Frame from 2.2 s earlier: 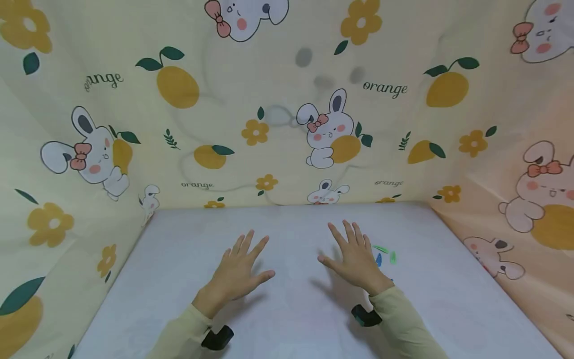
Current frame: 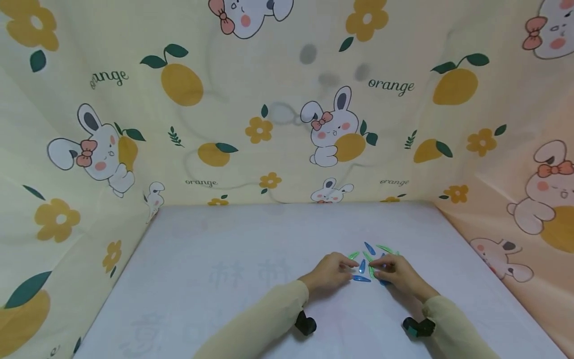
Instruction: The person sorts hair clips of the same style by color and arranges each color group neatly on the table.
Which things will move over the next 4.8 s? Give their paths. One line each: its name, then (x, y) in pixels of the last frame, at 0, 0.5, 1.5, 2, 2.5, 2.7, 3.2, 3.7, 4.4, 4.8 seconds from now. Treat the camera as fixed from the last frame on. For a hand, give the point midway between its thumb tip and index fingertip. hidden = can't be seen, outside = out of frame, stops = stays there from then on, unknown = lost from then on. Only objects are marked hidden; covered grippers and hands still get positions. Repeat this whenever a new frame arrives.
blue snap hair clip: (361, 278) (364, 279) (362, 274) (360, 271) (344, 273) (334, 271) (290, 257) (266, 249) stops
left hand: (361, 271) (368, 278) (369, 273) (363, 271) (350, 273) (341, 270) (297, 255) (273, 249) stops

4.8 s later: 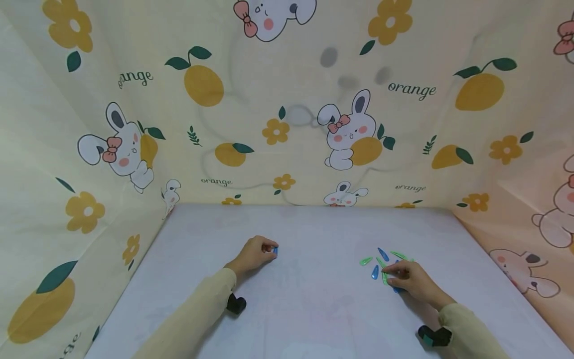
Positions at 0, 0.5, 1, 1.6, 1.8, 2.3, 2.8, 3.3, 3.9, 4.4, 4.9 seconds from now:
blue snap hair clip: (383, 254) (383, 254) (383, 254) (383, 254) (383, 254) (383, 254) (383, 254) (382, 253) (379, 246) (356, 241) (329, 243)
right hand: (390, 275) (389, 276) (389, 276) (390, 275) (391, 273) (390, 259) (391, 254) (388, 252) (383, 244) (360, 239) (333, 241)

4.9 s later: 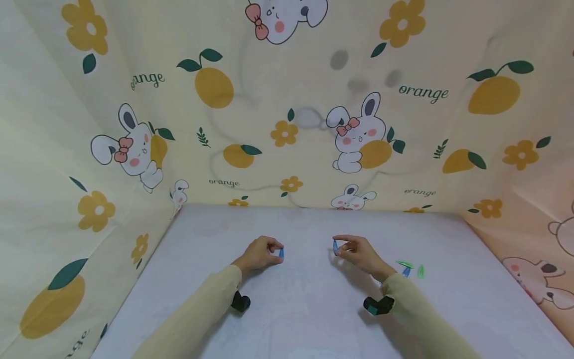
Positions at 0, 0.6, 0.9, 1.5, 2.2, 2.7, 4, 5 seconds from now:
blue snap hair clip: (335, 246) (303, 252) (296, 252) (288, 253) stops
right hand: (340, 245) (309, 250) (301, 250) (292, 252) (293, 253) (294, 249) (342, 247) (387, 258)

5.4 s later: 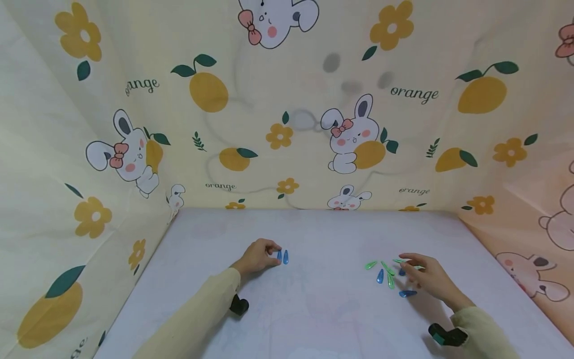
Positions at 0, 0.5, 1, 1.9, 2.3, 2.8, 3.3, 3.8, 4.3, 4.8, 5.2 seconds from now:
blue snap hair clip: (403, 271) (403, 270) (403, 267) (401, 263) (396, 260) (380, 254) (357, 249) (331, 249) (311, 252) (295, 256) (292, 256)
right hand: (404, 261) (409, 268) (405, 266) (406, 262) (400, 257) (384, 252) (360, 247) (335, 246) (316, 250) (301, 253) (298, 253)

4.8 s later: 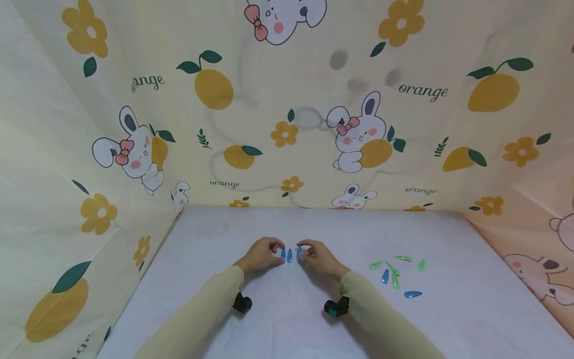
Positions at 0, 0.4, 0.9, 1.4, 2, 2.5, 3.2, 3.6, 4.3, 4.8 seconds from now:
right hand: (305, 251) (302, 252) (301, 253) (302, 254) (301, 254) (302, 252) (315, 250) (329, 255) (360, 263) (389, 278)

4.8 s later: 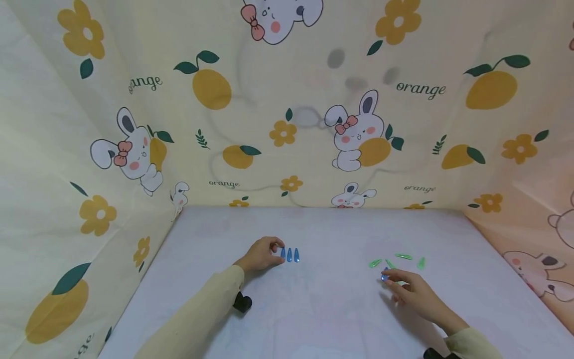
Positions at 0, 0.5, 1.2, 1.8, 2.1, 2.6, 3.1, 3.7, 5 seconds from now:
blue snap hair clip: (412, 292) (412, 292) (411, 291) (410, 287) (410, 286) (410, 286) (411, 287) (412, 288) (408, 273)
right hand: (388, 276) (414, 282) (419, 289) (411, 284) (413, 285) (415, 287) (415, 287) (414, 288) (416, 267)

